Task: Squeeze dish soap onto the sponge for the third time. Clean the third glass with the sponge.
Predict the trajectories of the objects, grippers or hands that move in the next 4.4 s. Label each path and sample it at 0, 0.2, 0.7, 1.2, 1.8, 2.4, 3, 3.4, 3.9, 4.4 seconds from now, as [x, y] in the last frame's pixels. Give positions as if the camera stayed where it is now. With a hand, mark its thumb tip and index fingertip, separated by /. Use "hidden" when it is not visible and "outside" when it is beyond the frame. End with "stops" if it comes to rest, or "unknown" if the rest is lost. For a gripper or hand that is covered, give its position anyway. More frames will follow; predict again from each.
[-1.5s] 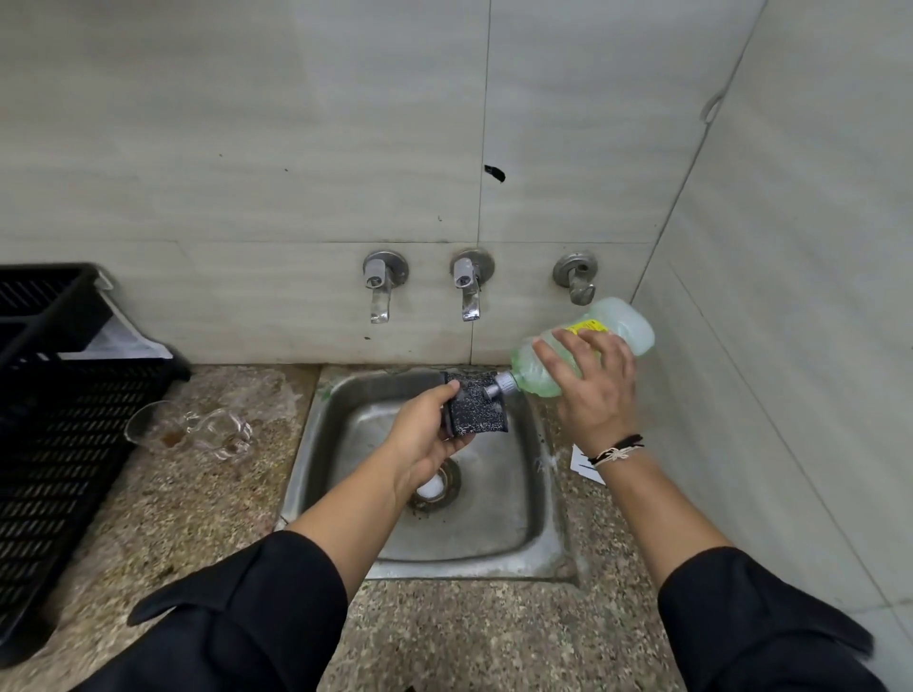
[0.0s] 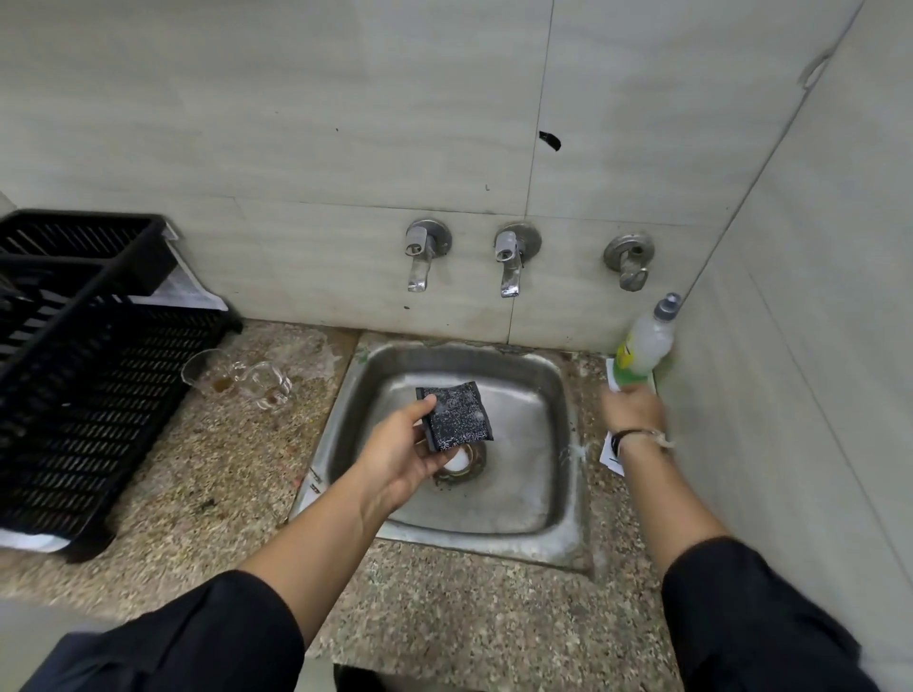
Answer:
dark scrub sponge: [456, 415] [439, 416] [377, 417] [349, 419] [393, 437] [479, 456] [435, 391] [415, 358] [418, 374] [428, 355]
clear glass cup: [265, 385] [265, 385] [265, 385] [265, 385] [298, 378] [409, 367] [417, 372] [399, 354] [402, 360] [407, 351]
left hand: [436, 404]/[445, 408] [421, 403]/[433, 408] [295, 423]/[296, 423] [291, 390]/[298, 390] [299, 406]/[309, 416] [397, 402]/[380, 408] [411, 408]/[391, 428] [399, 394]/[387, 414] [396, 396]/[391, 412] [395, 377]/[380, 395]
right hand: [599, 382]/[608, 396] [485, 431]/[478, 434] [385, 438]/[394, 428] [361, 439]/[361, 431] [402, 464]/[405, 449] [488, 469]/[493, 456] [430, 400]/[426, 394] [398, 372]/[396, 375] [420, 384]/[417, 377] [405, 366]/[400, 364]

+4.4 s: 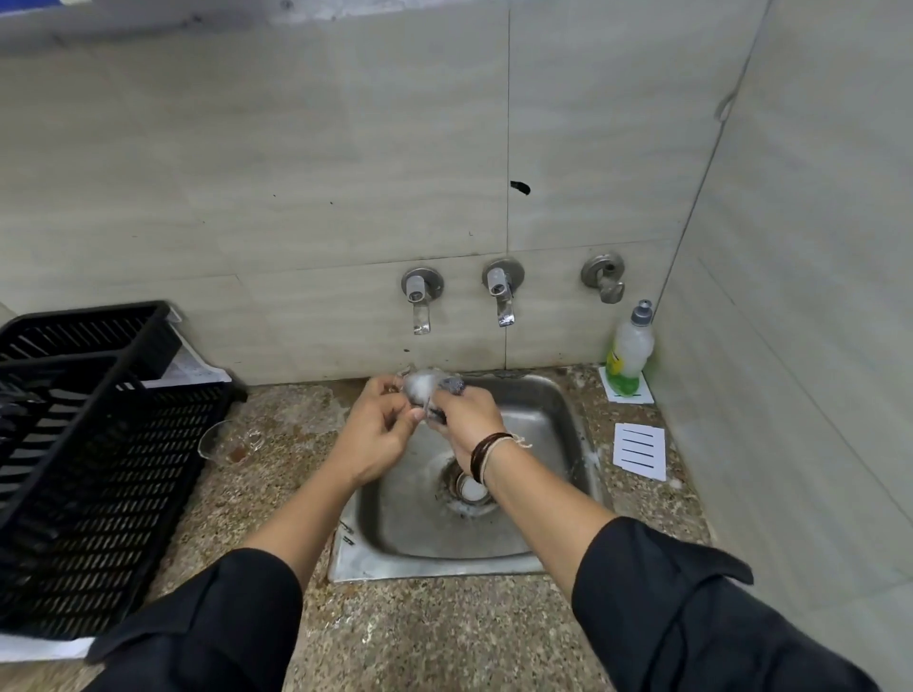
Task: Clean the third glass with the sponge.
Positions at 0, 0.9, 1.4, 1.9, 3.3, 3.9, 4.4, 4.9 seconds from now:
dark scrub sponge: [445, 390] [442, 407] [446, 413] [438, 449] [467, 394] [388, 399] [356, 403] [349, 392]
clear glass cup: [424, 390] [426, 406] [432, 406] [434, 427] [435, 411] [386, 404] [355, 406] [350, 389]
left hand: [419, 415]/[407, 434] [417, 412]/[396, 437] [410, 399]/[394, 431] [415, 408]/[394, 441] [448, 435]/[413, 386] [387, 420]/[380, 386] [357, 429]/[361, 388] [348, 407]/[351, 368]
right hand: [426, 404]/[420, 403] [431, 417]/[425, 419] [440, 418]/[429, 402] [438, 462]/[428, 441] [463, 406]/[464, 398] [392, 408]/[395, 406] [344, 418]/[363, 413] [358, 414]/[356, 407]

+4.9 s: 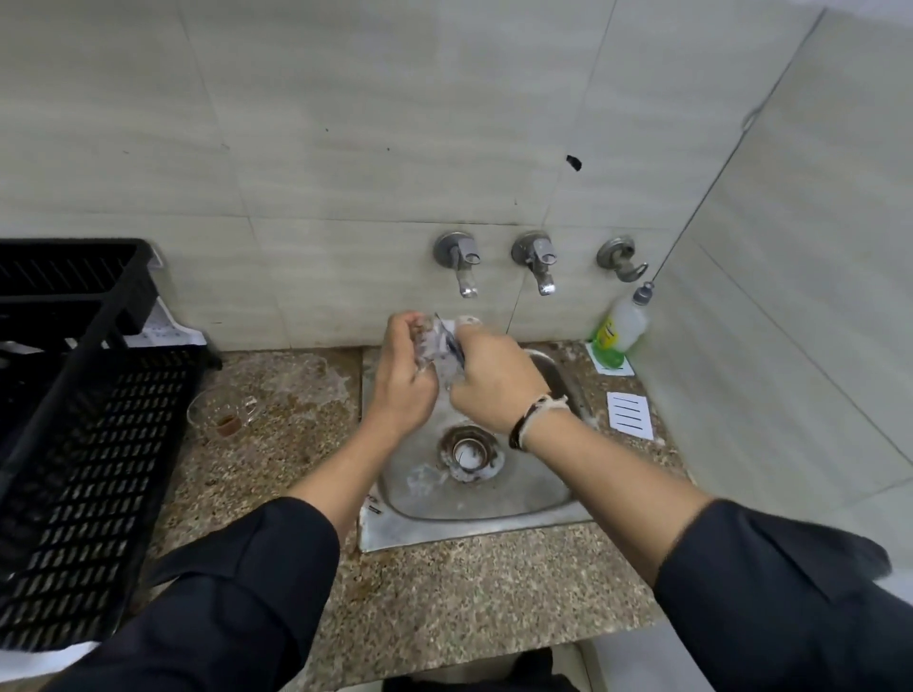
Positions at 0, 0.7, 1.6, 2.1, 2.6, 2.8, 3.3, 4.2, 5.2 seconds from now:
dark scrub sponge: [449, 344] [465, 337] [448, 337] [476, 322] [442, 336] [439, 352] [458, 334] [464, 310] [474, 307]
clear glass cup: [432, 344] [444, 351] [407, 344] [438, 329] [431, 337] [424, 348] [426, 334] [416, 313] [436, 355]
left hand: [427, 363]/[423, 324] [433, 366]/[427, 333] [411, 367]/[391, 319] [453, 351]/[430, 340] [437, 354]/[449, 322] [432, 357]/[412, 319] [419, 338]/[399, 316] [426, 340]/[419, 316] [441, 350]/[453, 354]
right hand: [457, 367]/[459, 359] [446, 374]/[454, 354] [420, 373]/[427, 336] [462, 341]/[461, 335] [450, 356]/[443, 307] [446, 369]/[442, 328] [450, 356]/[453, 340] [436, 322]/[443, 324] [476, 304]/[455, 319]

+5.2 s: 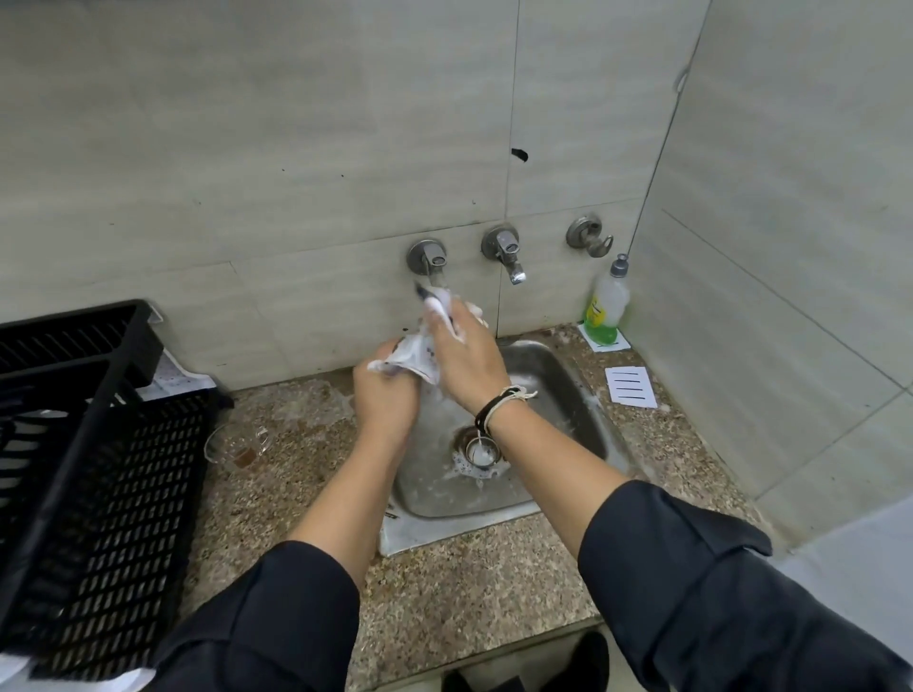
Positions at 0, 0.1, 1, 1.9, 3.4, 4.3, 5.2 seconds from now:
dark scrub sponge: [434, 304] [384, 321] [418, 304] hidden [441, 351] [396, 340] [425, 347]
clear glass cup: [411, 355] [392, 360] [369, 338] [418, 360] [413, 360] [384, 341] [382, 332]
left hand: [415, 350]/[425, 352] [410, 347]/[415, 350] [370, 322]/[368, 317] [431, 339]/[420, 338] [422, 375]/[407, 347] [411, 344]/[366, 319] [384, 324]/[352, 319]
right hand: [433, 301]/[420, 318] [393, 318]/[384, 316] [429, 312]/[406, 308] [409, 306]/[421, 340] [439, 373]/[443, 332] [415, 370]/[407, 336] [404, 367]/[396, 361]

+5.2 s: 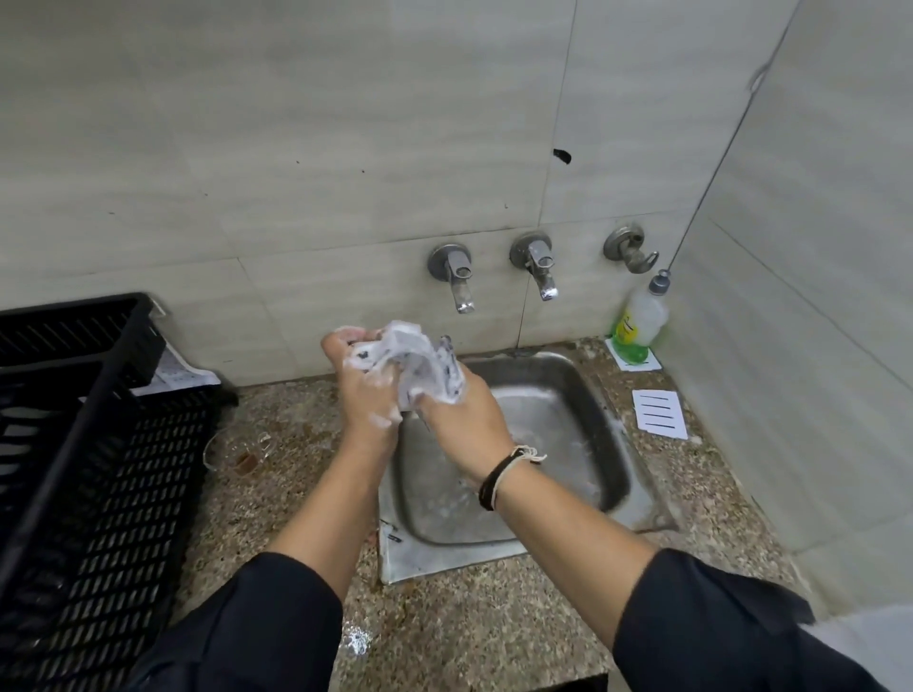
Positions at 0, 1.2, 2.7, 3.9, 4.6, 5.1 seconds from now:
dark scrub sponge: [444, 372] [513, 354] hidden [445, 338] [577, 379] [657, 394]
clear glass cup: [398, 358] [504, 346] [458, 352] [411, 370] [481, 351] [483, 356]
left hand: [400, 351]/[366, 340] [520, 359]/[505, 345] [413, 337]/[443, 339] [433, 349]/[431, 346] [485, 359]/[476, 344] unknown
right hand: [419, 395]/[411, 386] [512, 351]/[501, 355] [465, 373]/[448, 368] [497, 361]/[482, 358] [608, 400]/[605, 384] unknown

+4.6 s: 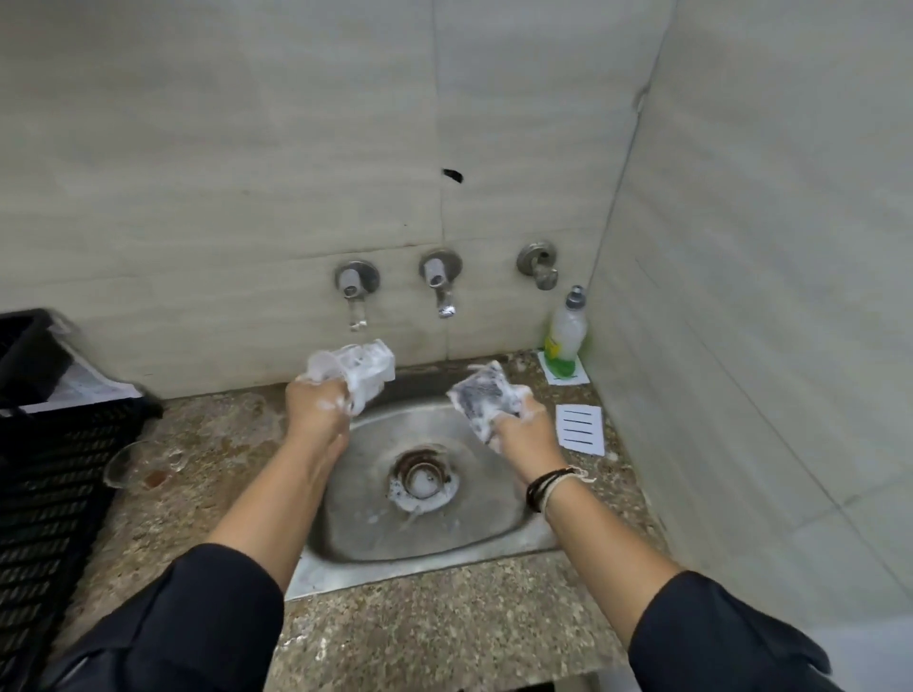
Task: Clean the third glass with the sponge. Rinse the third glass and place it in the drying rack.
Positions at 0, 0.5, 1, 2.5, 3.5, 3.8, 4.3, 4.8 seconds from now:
dark scrub sponge: [485, 398] [583, 409] stops
clear glass cup: [357, 374] [380, 375] [396, 376] [376, 407] [428, 353] [435, 358] [446, 352] [469, 343]

